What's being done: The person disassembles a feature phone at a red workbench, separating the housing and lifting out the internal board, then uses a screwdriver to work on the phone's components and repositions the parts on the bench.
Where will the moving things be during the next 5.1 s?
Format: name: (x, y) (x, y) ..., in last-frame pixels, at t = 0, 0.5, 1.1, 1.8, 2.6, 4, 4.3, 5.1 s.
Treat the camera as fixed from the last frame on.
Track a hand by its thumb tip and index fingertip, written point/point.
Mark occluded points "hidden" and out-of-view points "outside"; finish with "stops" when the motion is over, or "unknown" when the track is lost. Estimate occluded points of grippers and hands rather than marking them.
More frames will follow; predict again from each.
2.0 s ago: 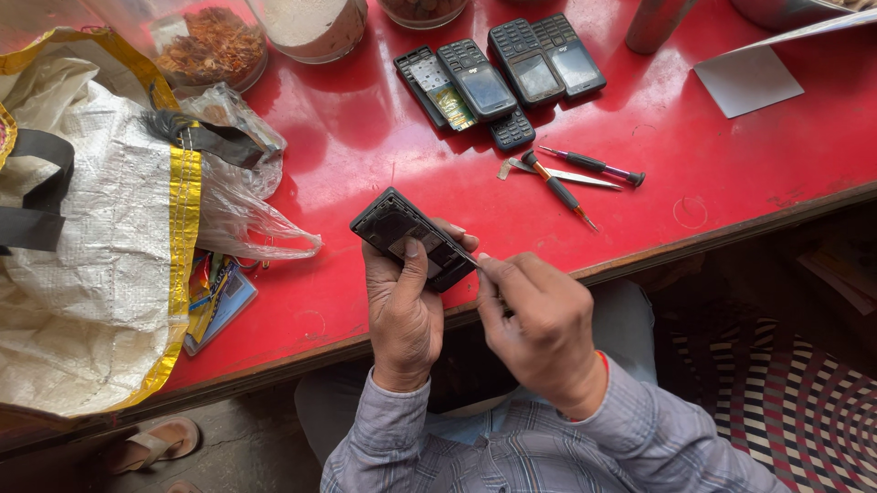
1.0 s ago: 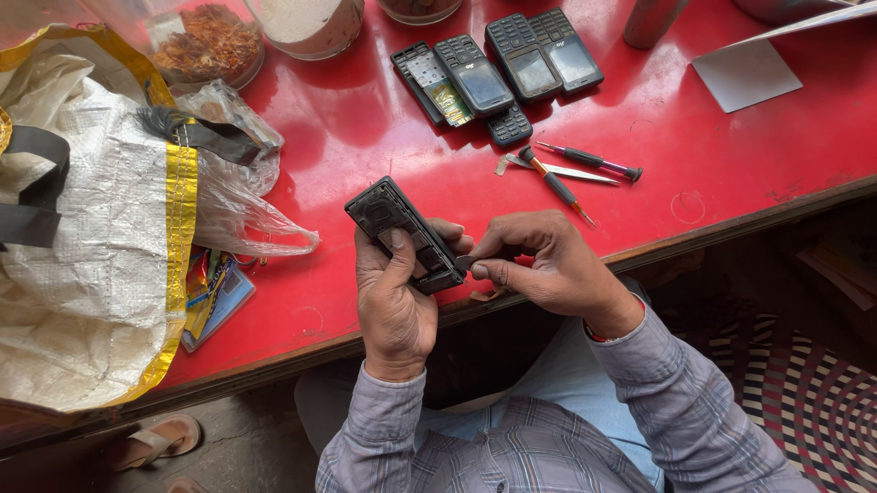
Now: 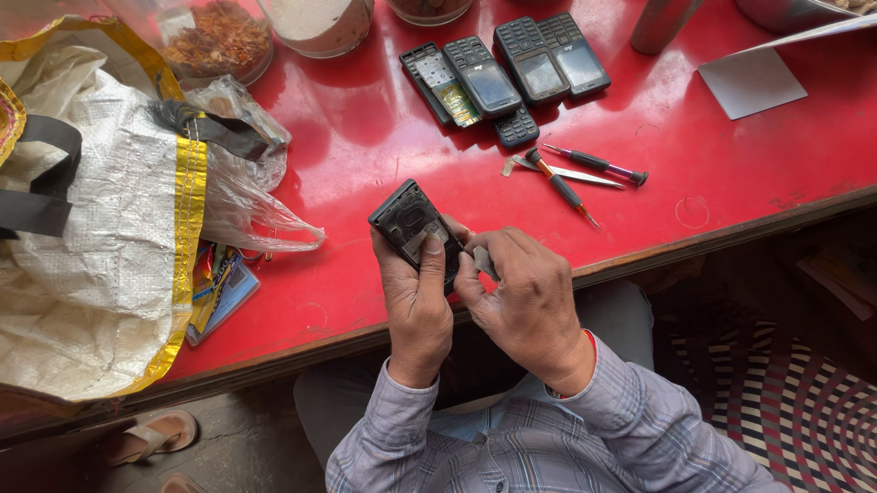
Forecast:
black phone front housing with keypad: (418, 236) (434, 240) (466, 221) (429, 224) (421, 214) (417, 214) (414, 217) (430, 219)
black plastic inner phone frame: (418, 236) (434, 240) (466, 221) (429, 224) (421, 214) (417, 213) (414, 217) (430, 219)
phone circuit board with screen: (421, 238) (435, 240) (466, 221) (429, 224) (421, 214) (420, 214) (418, 219) (432, 219)
flat metal pry tool with taped middle: (485, 262) (546, 215) (548, 190) (532, 184) (497, 229) hidden hidden (491, 219)
left hand: (433, 237)/(418, 209) (396, 236)/(429, 212) (494, 304)/(446, 191) (378, 216)/(432, 178) (385, 228)/(418, 196) (395, 239)/(420, 200) (389, 243)/(421, 208) (391, 230)/(427, 193)
right hand: (462, 258)/(479, 256) (487, 223)/(497, 188) (486, 206)/(506, 176) (533, 201)/(510, 183) (470, 214)/(465, 193) (452, 213)/(454, 222) (460, 218)/(463, 217) (473, 211)/(473, 206)

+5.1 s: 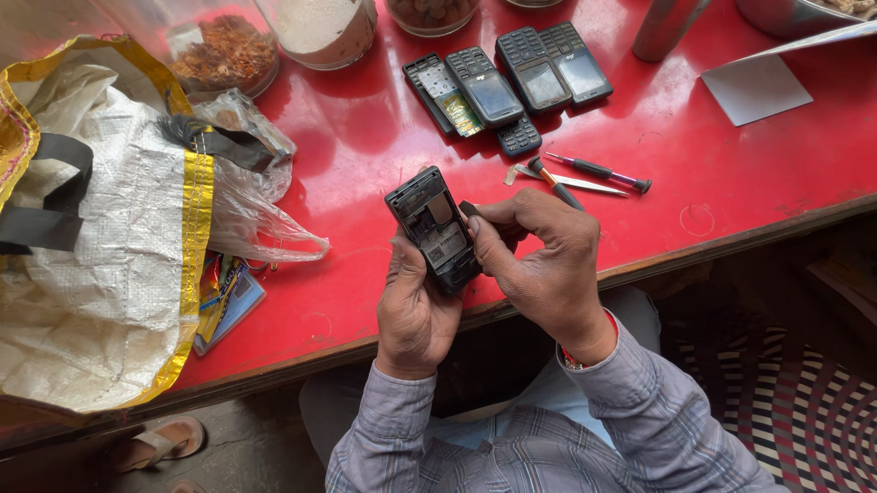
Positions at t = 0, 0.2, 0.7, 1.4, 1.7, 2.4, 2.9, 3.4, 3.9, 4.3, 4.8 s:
black phone front housing with keypad: (433, 230) (434, 232) (432, 231) (432, 237) (443, 238) (446, 240) (437, 238) (426, 238) (412, 236) (383, 245) (421, 261)
black plastic inner phone frame: (433, 230) (435, 232) (433, 229) (433, 235) (443, 237) (446, 239) (457, 241) (469, 237) (511, 210) (457, 187) (425, 190)
phone circuit board with screen: (434, 230) (436, 232) (433, 231) (433, 237) (443, 238) (446, 240) (436, 238) (426, 236) (412, 236) (383, 245) (421, 261)
flat metal pry tool with taped middle: (493, 230) (493, 232) (490, 230) (484, 229) (513, 244) (518, 219) (511, 225) (515, 227) (553, 190) (490, 159) (526, 197)
left hand: (394, 241)/(430, 204) (396, 241)/(429, 205) (406, 247)/(435, 216) (398, 251)/(434, 212) (396, 238)/(455, 214) (401, 238)/(462, 220) (398, 228)/(459, 224) (394, 234)/(445, 223) (370, 241)/(422, 211) (337, 253)/(390, 220) (423, 278)/(418, 238)
right hand: (475, 222)/(475, 218) (471, 222)/(472, 215) (465, 219)/(471, 223) (464, 224)/(470, 225) (484, 220)/(488, 225) (473, 215)/(481, 209) (478, 211)/(490, 223) (479, 205)/(487, 201) (517, 175)/(520, 179) (468, 152)/(483, 150) (524, 207)/(507, 186)

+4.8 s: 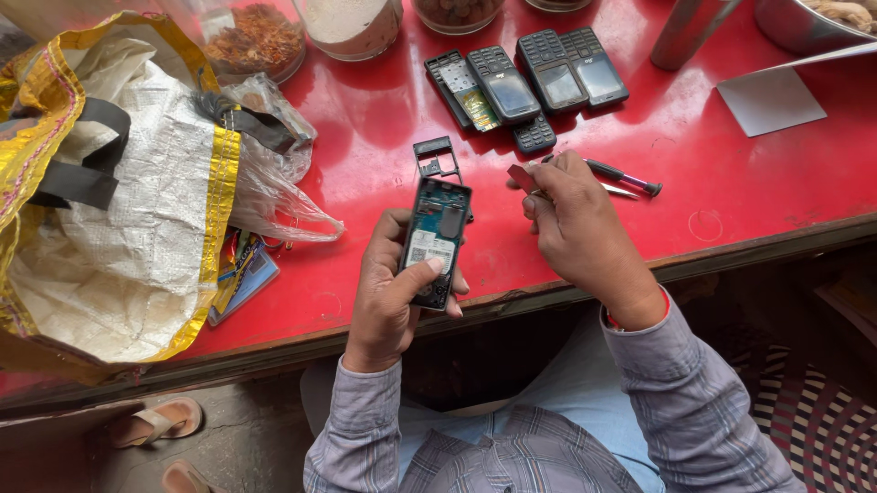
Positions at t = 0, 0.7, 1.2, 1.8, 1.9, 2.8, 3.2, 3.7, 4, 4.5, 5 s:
black phone front housing with keypad: (434, 244) (453, 254) (477, 264) (483, 260) (480, 259) (473, 259) stops
phone circuit board with screen: (434, 244) (453, 254) (477, 264) (483, 258) (480, 258) stops
flat metal pry tool with taped middle: (537, 193) (524, 205) stops
black and orange screwdriver: (555, 164) (555, 164) (578, 192) (561, 228) (554, 230) (542, 240) (544, 238) (545, 239) (543, 241) (555, 235) (577, 219)
left hand: (435, 259)/(433, 221) (453, 270)/(448, 205) (480, 294)/(469, 231) (480, 294)/(473, 236) (477, 294)/(472, 236) (473, 292)/(468, 235) (474, 292)/(469, 235) (474, 290)/(469, 235) (474, 290)/(469, 235) (475, 293)/(468, 233) (473, 292)/(457, 228)
right hand: (536, 199)/(521, 177) (600, 195)/(597, 186) (584, 205)/(595, 199) (539, 249)/(544, 225) (533, 253)/(537, 231) (523, 254)/(528, 235) (525, 252)/(529, 234) (526, 250)/(532, 233) (522, 253)/(527, 235) (531, 248)/(539, 227) (555, 231)/(559, 212)

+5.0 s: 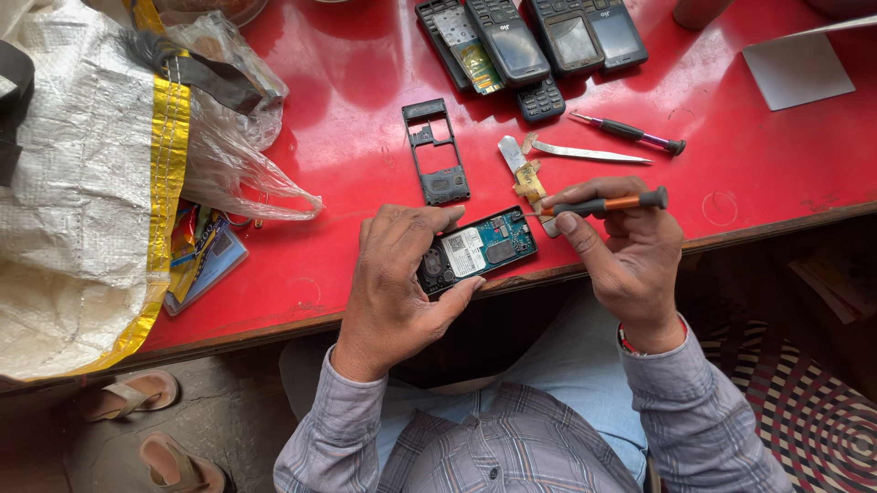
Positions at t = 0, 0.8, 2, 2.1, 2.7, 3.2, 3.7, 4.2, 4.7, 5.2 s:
flat metal pry tool with taped middle: (529, 182) (529, 182) (529, 182) (529, 182) (529, 182) (529, 182) (554, 182) (510, 218) (508, 223) (519, 213)
black and orange screwdriver: (596, 205) (565, 204) (526, 172) (525, 173) (636, 174) (580, 165) stops
right hand: (566, 216)/(572, 194) (539, 211)/(529, 191) (522, 168)/(510, 157) (520, 170)/(505, 157) (622, 194)/(634, 171) (543, 194)/(568, 178) (570, 190)/(567, 177) (517, 219)/(520, 208) (516, 225)/(513, 211) (523, 219)/(515, 204)

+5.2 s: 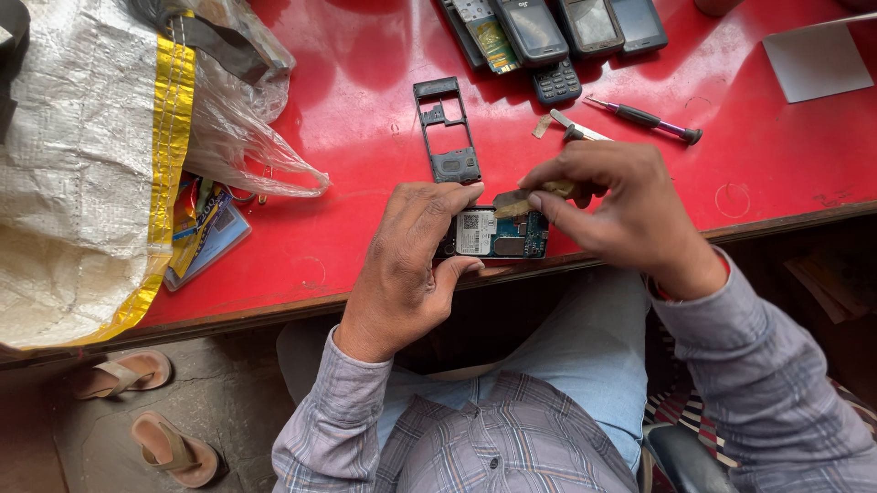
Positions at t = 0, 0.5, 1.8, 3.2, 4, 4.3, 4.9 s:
black phone front housing with keypad: (489, 233) (500, 238) (491, 198) (481, 200) (490, 199) (484, 202) (482, 199)
phone circuit board with screen: (491, 233) (498, 240) (492, 198) (483, 200) (492, 199) (487, 202) (484, 199)
flat metal pry tool with taped middle: (532, 197) (524, 192) (568, 204) (543, 206) (548, 218) (537, 218) (544, 239)
left hand: (474, 267)/(478, 185) (468, 271)/(468, 201) (519, 235)/(497, 182) (497, 226)/(497, 194) (502, 235)/(500, 190) (490, 231)/(493, 189) (442, 208)/(492, 171)
right hand: (539, 203)/(531, 186) (548, 189)/(537, 180) (562, 205)/(568, 171) (539, 195)/(546, 170) (535, 194)/(546, 179) (538, 197)/(543, 195) (536, 191)/(534, 191)

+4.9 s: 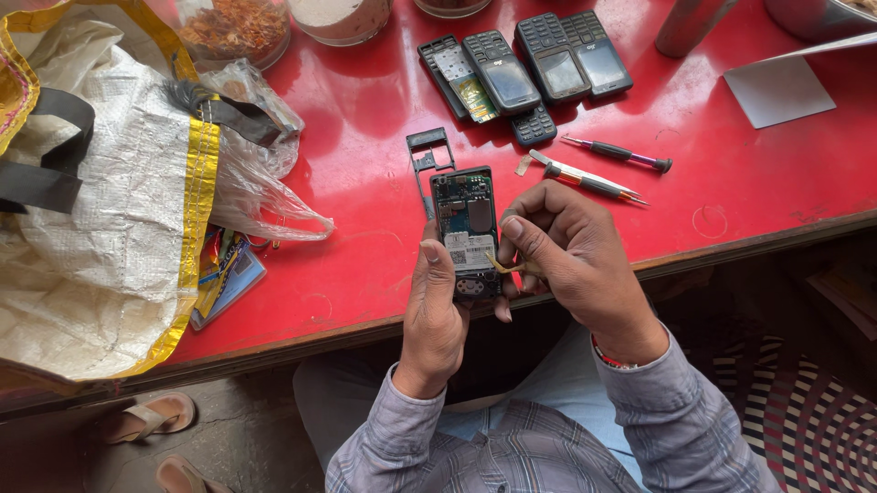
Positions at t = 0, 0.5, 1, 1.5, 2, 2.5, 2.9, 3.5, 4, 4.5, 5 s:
black phone front housing with keypad: (466, 234) (452, 232) (428, 258) (390, 260) (381, 252) stops
phone circuit board with screen: (466, 234) (488, 229) (525, 230) (508, 249) (519, 232) stops
flat metal pry tool with taped middle: (522, 267) (568, 230) (599, 266) (586, 232) (576, 208) (596, 186) (566, 182) stops
left hand: (425, 244)/(471, 210) (421, 252)/(476, 215) (459, 300)/(401, 221) (383, 296)/(375, 228) (441, 277)/(450, 218) (503, 266)/(499, 187) (503, 261)/(499, 210) (505, 262)/(492, 212) stops
right hand: (509, 226)/(509, 225) (500, 225)/(517, 219) (562, 240)/(547, 223) (557, 272)/(531, 257) (570, 212)/(559, 184) (580, 193)/(573, 171) (546, 251)/(547, 224) (543, 254)/(541, 232) (542, 247)/(545, 218) (539, 242)/(546, 223) (541, 239)/(542, 228)

